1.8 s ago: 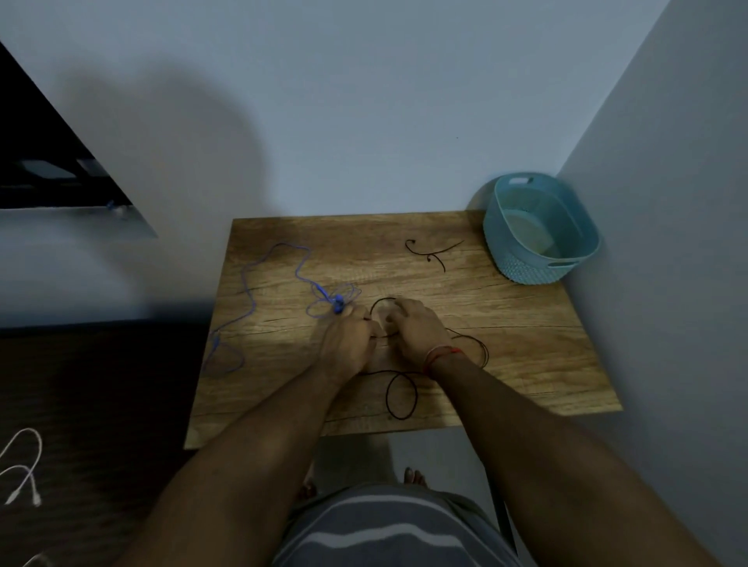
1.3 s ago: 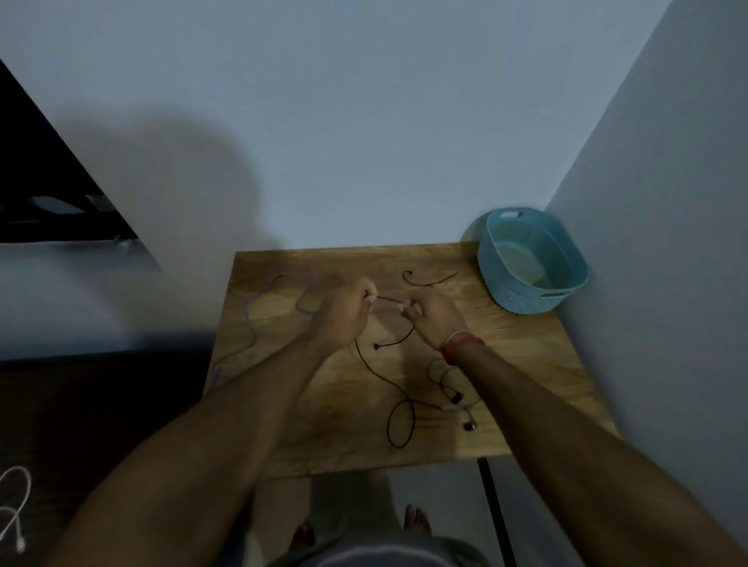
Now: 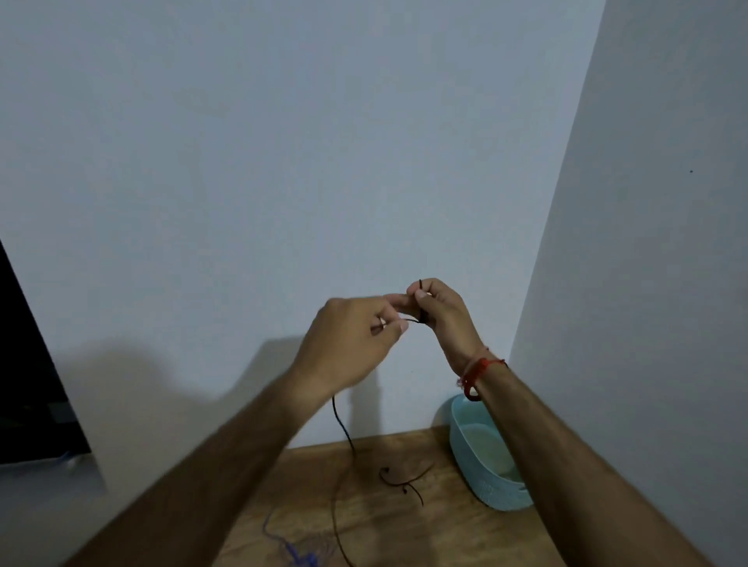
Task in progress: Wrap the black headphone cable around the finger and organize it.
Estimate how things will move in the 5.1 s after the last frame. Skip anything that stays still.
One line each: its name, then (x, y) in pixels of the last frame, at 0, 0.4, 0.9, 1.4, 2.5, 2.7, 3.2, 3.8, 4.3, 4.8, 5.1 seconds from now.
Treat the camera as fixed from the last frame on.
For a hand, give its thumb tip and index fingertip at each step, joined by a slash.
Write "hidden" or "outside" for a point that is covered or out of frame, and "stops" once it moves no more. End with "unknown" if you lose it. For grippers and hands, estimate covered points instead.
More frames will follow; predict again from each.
black headphone cable: (411, 320) (391, 345) (426, 297) (437, 281) (427, 274) (430, 276) (447, 195) (421, 237) (417, 220) (419, 260) (393, 281)
left hand: (402, 322)/(400, 328) (431, 239)/(410, 252) (419, 335)/(427, 359) (423, 218)/(424, 230) (408, 241)/(410, 258) (402, 206)/(402, 229) (410, 268)/(415, 300) (390, 198)/(391, 210) (389, 261)/(396, 285) (381, 260)/(379, 269) (383, 239)/(376, 251)
right hand: (419, 292)/(409, 300) (426, 274)/(398, 290) (457, 245)/(428, 237) (431, 269)/(405, 278) (422, 253)/(401, 276) (430, 255)/(408, 281) (456, 177)/(418, 175) (423, 242)/(403, 268) (466, 181)/(382, 203) (442, 215)/(386, 254) (399, 245)/(369, 280)

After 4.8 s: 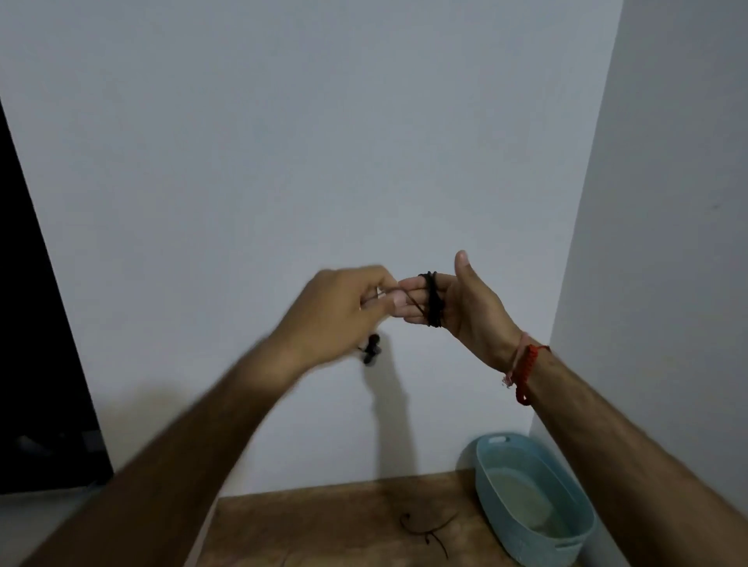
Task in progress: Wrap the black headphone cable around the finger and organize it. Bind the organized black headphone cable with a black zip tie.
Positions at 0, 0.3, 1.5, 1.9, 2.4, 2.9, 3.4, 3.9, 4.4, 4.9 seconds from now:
black headphone cable: (432, 299) (409, 317) (408, 335) (415, 361) (422, 374) (445, 405) (462, 400) (482, 420) (488, 421) (467, 395)
short black zip tie: (438, 540) (438, 540) (438, 540) (438, 540) (438, 540) (438, 540) (438, 540) (435, 536) (414, 494) (421, 378)
left hand: (397, 298)/(395, 306) (399, 277)/(393, 288) (392, 323)/(397, 335) (399, 344)/(410, 347) (411, 357)/(419, 349) (410, 444)/(417, 451) (426, 538)/(428, 534) (426, 528)/(425, 534) (414, 501)/(421, 494) (418, 381)/(421, 375)
right hand: (457, 253)/(403, 291) (415, 283)/(385, 317) (411, 338)/(416, 339) (419, 349)/(423, 359) (424, 363)/(426, 358) (452, 389)/(451, 392) (469, 383)/(466, 385) (492, 404)/(489, 406) (498, 404)/(495, 406) (475, 378)/(472, 379)

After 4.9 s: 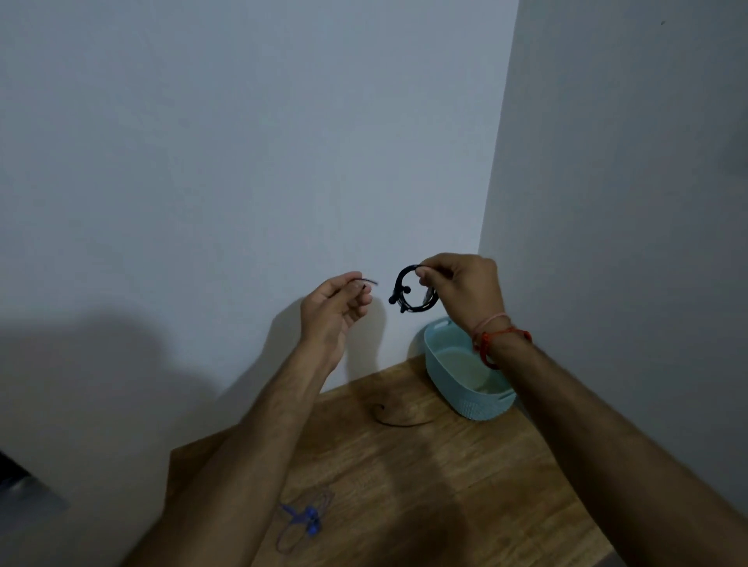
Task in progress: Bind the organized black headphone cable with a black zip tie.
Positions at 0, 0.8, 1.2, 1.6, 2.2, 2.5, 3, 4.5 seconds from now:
black headphone cable: (415, 289) (408, 276) (401, 269) (400, 257) (386, 259) (378, 233) (381, 226) (397, 213)
short black zip tie: (365, 281) (393, 246) (392, 223) (380, 213) (366, 202) (361, 180) (381, 169) (411, 142)
left hand: (361, 286)/(362, 278) (397, 265)/(407, 259) (386, 253)/(393, 250) (384, 236)/(387, 236) (378, 220)/(370, 211) (359, 202)/(353, 190) (371, 187)/(369, 181) (385, 173)/(381, 160)
right hand: (421, 270)/(419, 271) (414, 252)/(410, 255) (408, 244)/(405, 248) (395, 234)/(393, 217) (388, 214)/(372, 221) (386, 194)/(373, 202) (385, 181)/(377, 186) (401, 180)/(400, 165)

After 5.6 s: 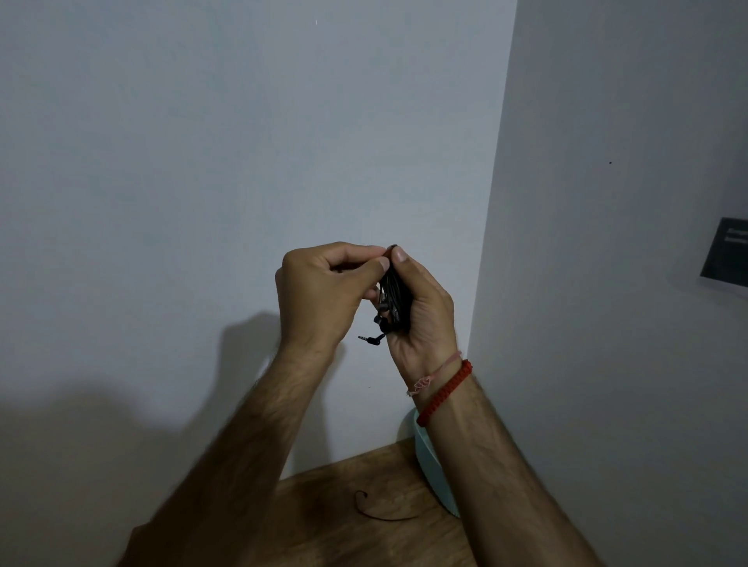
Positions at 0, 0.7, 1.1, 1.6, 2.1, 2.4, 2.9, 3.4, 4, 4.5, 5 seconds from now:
black headphone cable: (394, 302) (390, 301) (387, 300) (381, 300) (382, 299) (387, 300) (386, 298) (391, 306) (396, 284) (404, 286) (406, 315)
short black zip tie: (392, 248) (390, 247) (385, 246) (384, 247) (386, 245) (387, 244) (386, 246) (386, 249) (401, 233) (408, 233) (405, 254)
left hand: (382, 261)/(382, 249) (380, 260)/(376, 249) (377, 259)/(373, 250) (371, 257)/(370, 250) (373, 258)/(372, 251) (377, 254)/(376, 246) (375, 258)/(368, 247) (387, 252)/(386, 256) (404, 231)/(398, 230) (406, 227)/(401, 230) (409, 240)/(406, 244)
right hand: (388, 259)/(382, 255) (387, 259)/(382, 255) (385, 257)/(380, 255) (383, 258)/(377, 254) (383, 258)/(380, 254) (386, 257)/(379, 253) (381, 261)/(372, 261) (387, 266)/(368, 270) (405, 249)/(397, 249) (411, 246)/(397, 255) (414, 277)/(402, 282)

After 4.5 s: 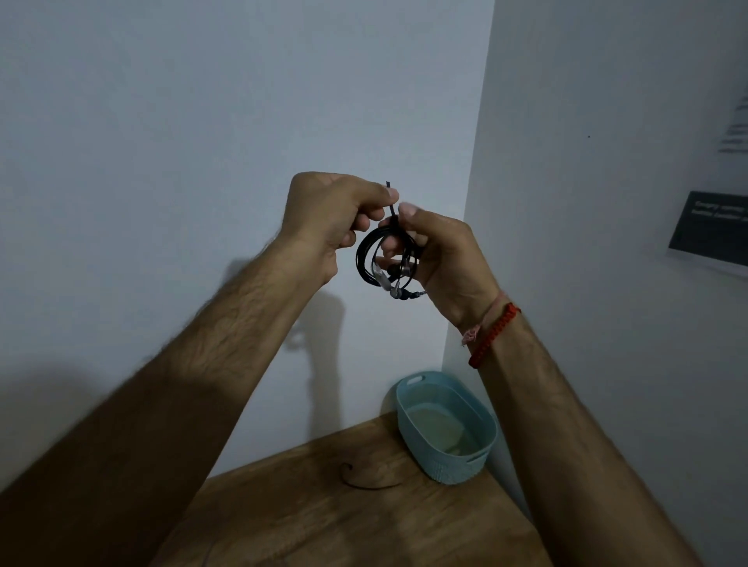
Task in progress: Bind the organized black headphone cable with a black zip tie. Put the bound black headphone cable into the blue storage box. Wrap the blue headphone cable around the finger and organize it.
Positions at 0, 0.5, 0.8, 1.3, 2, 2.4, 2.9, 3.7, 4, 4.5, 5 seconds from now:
black headphone cable: (388, 260) (393, 289) (428, 291) (432, 373) (436, 410) (424, 414) stops
short black zip tie: (392, 205) (395, 226) (437, 256) (449, 362) hidden hidden (443, 410) stops
blue headphone cable: hidden outside outside outside outside outside outside (136, 554) outside (246, 264) (244, 288)
left hand: (389, 199)/(383, 203) (391, 213)/(389, 218) (420, 295)/(413, 288) (424, 371)/(420, 367) (424, 393)/(421, 385) (416, 375)/(416, 375) (250, 500)/(252, 492) outside (170, 510)/(177, 511) (189, 296)/(197, 304) (237, 220)/(259, 212)
right hand: (394, 219)/(380, 229) (397, 251)/(385, 256) (435, 267)/(428, 269) (443, 375)/(445, 373) (442, 414)/(445, 416) (447, 411)/(457, 415) (343, 434)/(343, 423) outside/(239, 558) (195, 505)/(192, 475) (334, 259)/(321, 268) (295, 235)/(304, 253)

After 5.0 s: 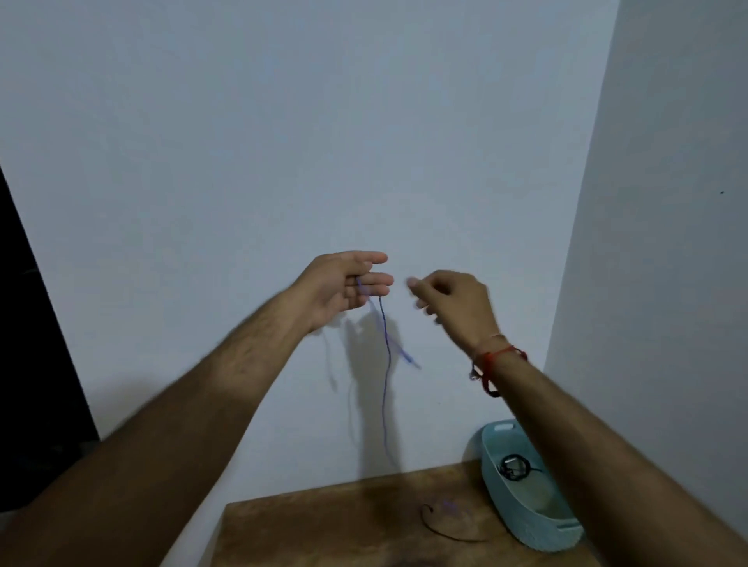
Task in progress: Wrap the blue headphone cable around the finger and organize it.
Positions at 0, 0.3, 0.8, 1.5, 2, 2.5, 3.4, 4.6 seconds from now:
blue headphone cable: (385, 327) (360, 323) (349, 345) (408, 291) (414, 272) (403, 288) (413, 287) (415, 284)
left hand: (366, 267)/(382, 261) (373, 258)/(387, 254) (389, 265)/(372, 287) (389, 243)/(388, 254) (391, 308)/(395, 331) (397, 245)/(388, 265) (401, 248)/(397, 266) (411, 243)/(399, 253)
right hand: (413, 282)/(418, 298) (396, 297)/(392, 305) (433, 250)/(424, 244) (412, 295)/(393, 288) (421, 271)/(398, 256) (424, 262)/(390, 281) (447, 252)/(399, 278) (469, 236)/(390, 270)

